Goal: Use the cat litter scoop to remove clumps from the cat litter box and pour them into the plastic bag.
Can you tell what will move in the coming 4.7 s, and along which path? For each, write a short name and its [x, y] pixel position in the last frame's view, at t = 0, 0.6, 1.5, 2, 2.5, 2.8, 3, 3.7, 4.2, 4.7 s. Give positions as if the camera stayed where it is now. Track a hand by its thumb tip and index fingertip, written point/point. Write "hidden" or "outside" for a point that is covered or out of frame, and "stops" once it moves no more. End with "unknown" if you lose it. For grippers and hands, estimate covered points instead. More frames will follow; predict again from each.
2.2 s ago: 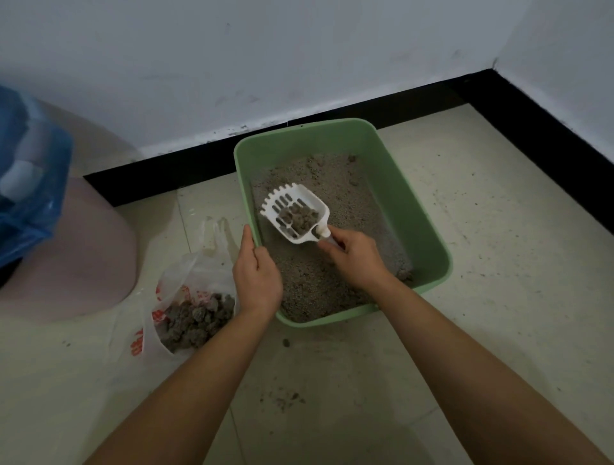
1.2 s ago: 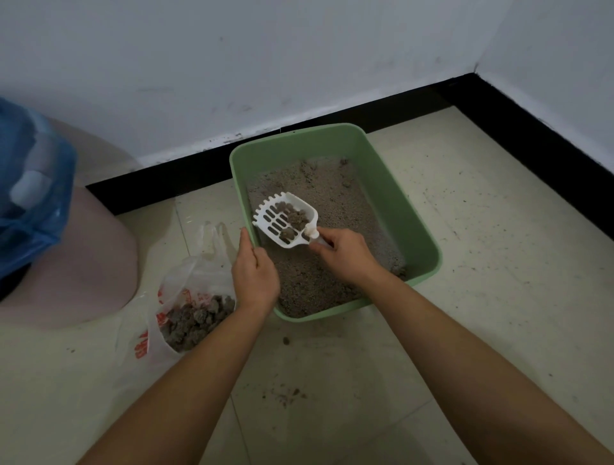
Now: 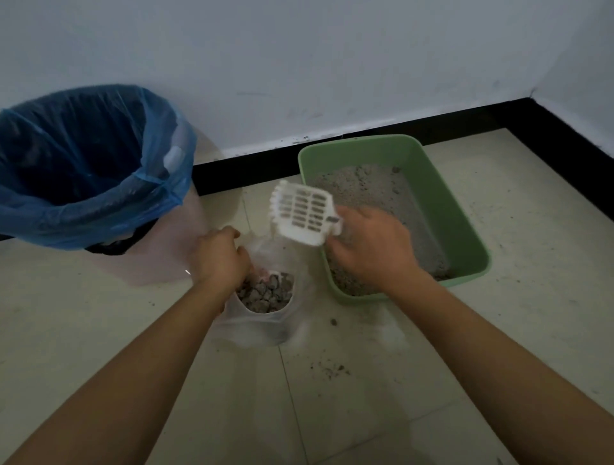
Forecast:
white slotted litter scoop: [305, 214] [432, 218] [384, 204] [392, 261] [370, 263] [367, 251] [380, 229] [363, 236] [369, 232] [400, 206]
left hand: [237, 244]/[234, 230] [337, 239]/[312, 220] [337, 237]/[313, 219] [328, 237]/[312, 222] [323, 238]/[311, 223] stops
right hand: [328, 230]/[333, 206] [462, 226]/[466, 212] [414, 207]/[394, 187] [404, 247]/[393, 245] [391, 254]/[378, 247] [389, 253]/[377, 240] [409, 228]/[398, 214] [381, 232]/[385, 236] [393, 233]/[383, 225] [417, 206]/[407, 189]

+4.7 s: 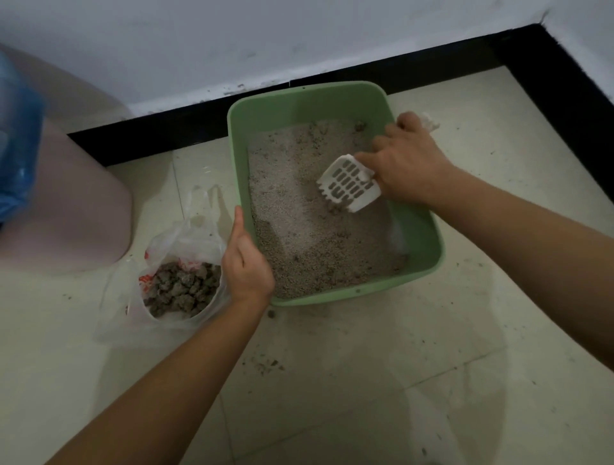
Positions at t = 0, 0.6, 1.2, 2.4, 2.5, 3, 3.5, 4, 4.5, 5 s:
white slotted litter scoop: [349, 183] [330, 255] [315, 233] [299, 238] [296, 242] [288, 225] [161, 276] [255, 178] [369, 122] [348, 135]
left hand: [239, 232]/[237, 207] [239, 233]/[236, 207] [217, 221]/[242, 208] [231, 211]/[261, 208] [232, 208]/[258, 208] [190, 209]/[197, 206] [117, 291]/[101, 261] [167, 229]/[157, 213] [258, 195]/[229, 169] [243, 211]/[227, 170]
right hand: [368, 184]/[358, 161] [343, 248]/[336, 245] [346, 239]/[339, 226] [328, 238]/[320, 228] [329, 239]/[320, 226] [318, 230]/[313, 218] [205, 267]/[197, 260] [278, 184]/[296, 184] [388, 148]/[393, 146] [360, 137]/[372, 148]

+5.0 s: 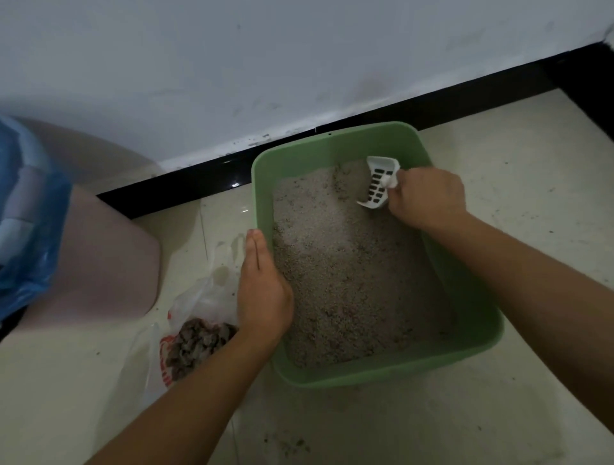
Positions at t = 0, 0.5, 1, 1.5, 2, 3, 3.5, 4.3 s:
white slotted litter scoop: [380, 182] [330, 183] [314, 204] [334, 226] [328, 324] [327, 315] [268, 269] [237, 269]
left hand: [266, 269]/[250, 228] [269, 269]/[256, 225] [270, 270]/[254, 224] [273, 258]/[256, 229] [255, 301]/[276, 284] [260, 306]/[272, 281] [169, 299]/[170, 281] [165, 313]/[159, 290]
right hand: [393, 184]/[407, 195] [343, 178]/[345, 175] [345, 206]/[339, 188] [371, 233]/[361, 217] [365, 321]/[351, 305] [366, 319]/[350, 293] [310, 279]/[302, 258] [266, 284]/[277, 263]

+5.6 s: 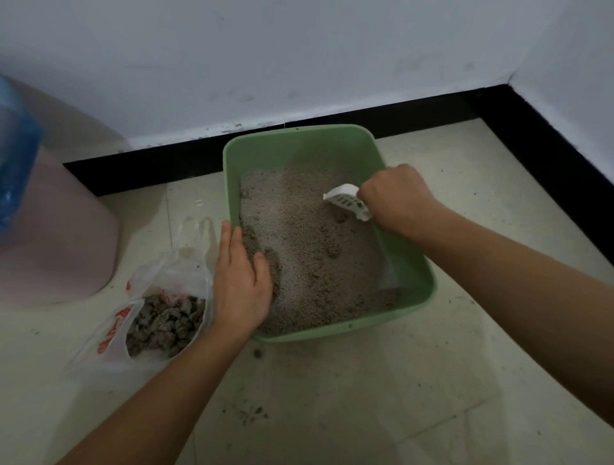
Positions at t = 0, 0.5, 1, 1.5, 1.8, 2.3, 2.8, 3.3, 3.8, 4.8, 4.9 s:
white slotted litter scoop: [348, 201] [341, 228] [346, 248] [338, 281] [325, 293] [305, 282] [292, 296] [291, 296] [291, 296] [156, 268] [187, 204]
left hand: [258, 249]/[233, 223] [253, 248]/[234, 223] [252, 246]/[235, 223] [249, 244]/[235, 223] [243, 244]/[234, 224] [231, 249]/[229, 225] [231, 255]/[229, 225] [230, 256]/[228, 226] [235, 247]/[231, 222] [88, 295]/[88, 291] [104, 276]/[100, 267]
right hand: [370, 207]/[373, 194] [364, 227]/[347, 210] [362, 248]/[351, 225] [353, 266]/[345, 258] [346, 291]/[335, 277] [345, 286]/[333, 269] [323, 294]/[313, 273] [326, 294]/[313, 274] [323, 295]/[313, 277] [178, 261]/[188, 249] [214, 206]/[227, 200]

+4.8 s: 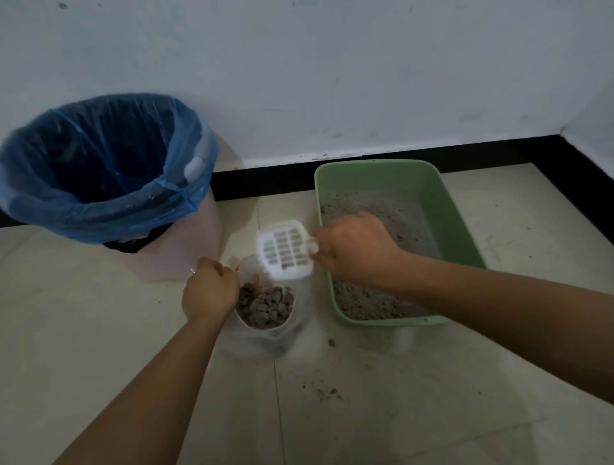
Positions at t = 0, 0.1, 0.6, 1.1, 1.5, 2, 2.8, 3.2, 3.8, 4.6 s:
white slotted litter scoop: [287, 250] [313, 206] [362, 192] [348, 200] [386, 220] [421, 281] [397, 299] [390, 294] [387, 258] [371, 289]
left hand: [220, 270]/[216, 269] [236, 256]/[230, 250] [334, 237]/[317, 224] [330, 234]/[317, 223] [328, 233]/[318, 224] stops
right hand: [307, 246]/[308, 240] [336, 209]/[339, 207] [386, 194]/[395, 199] [364, 202]/[364, 200] [417, 225]/[410, 215] [442, 267]/[434, 259] [415, 297]/[413, 300] [423, 293]/[410, 285] [422, 265]/[410, 252] [401, 287]/[388, 275]

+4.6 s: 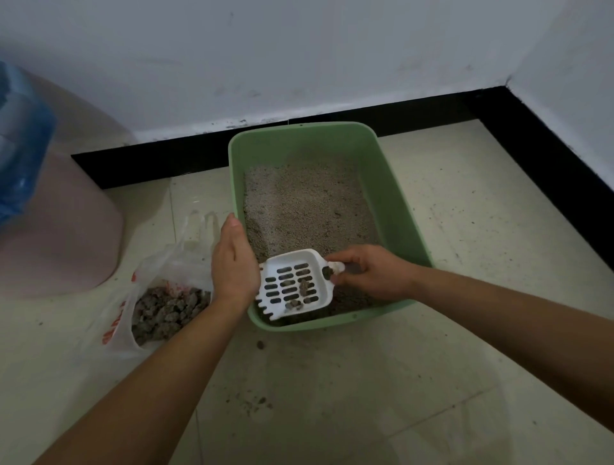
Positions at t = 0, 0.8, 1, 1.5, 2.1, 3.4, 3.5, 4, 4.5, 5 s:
white slotted litter scoop: [296, 284] [292, 266] [268, 240] [143, 279] [201, 257] [351, 209] [367, 208] [339, 194] [347, 219] [347, 270]
left hand: [232, 222]/[229, 212] [206, 213]/[230, 218] [160, 240]/[144, 221] [88, 296]/[78, 272] [96, 269]/[97, 256] [254, 248]/[232, 243] [255, 249]/[234, 245] [254, 249]/[236, 249] [254, 249]/[238, 250] [254, 246]/[238, 244]
right hand: [329, 278]/[316, 265] [331, 266]/[319, 252] [307, 244]/[298, 229] [195, 273]/[172, 258] [230, 252]/[240, 254] [375, 209]/[376, 201] [386, 210]/[385, 199] [346, 209]/[364, 187] [364, 209]/[356, 193] [348, 255]/[349, 242]

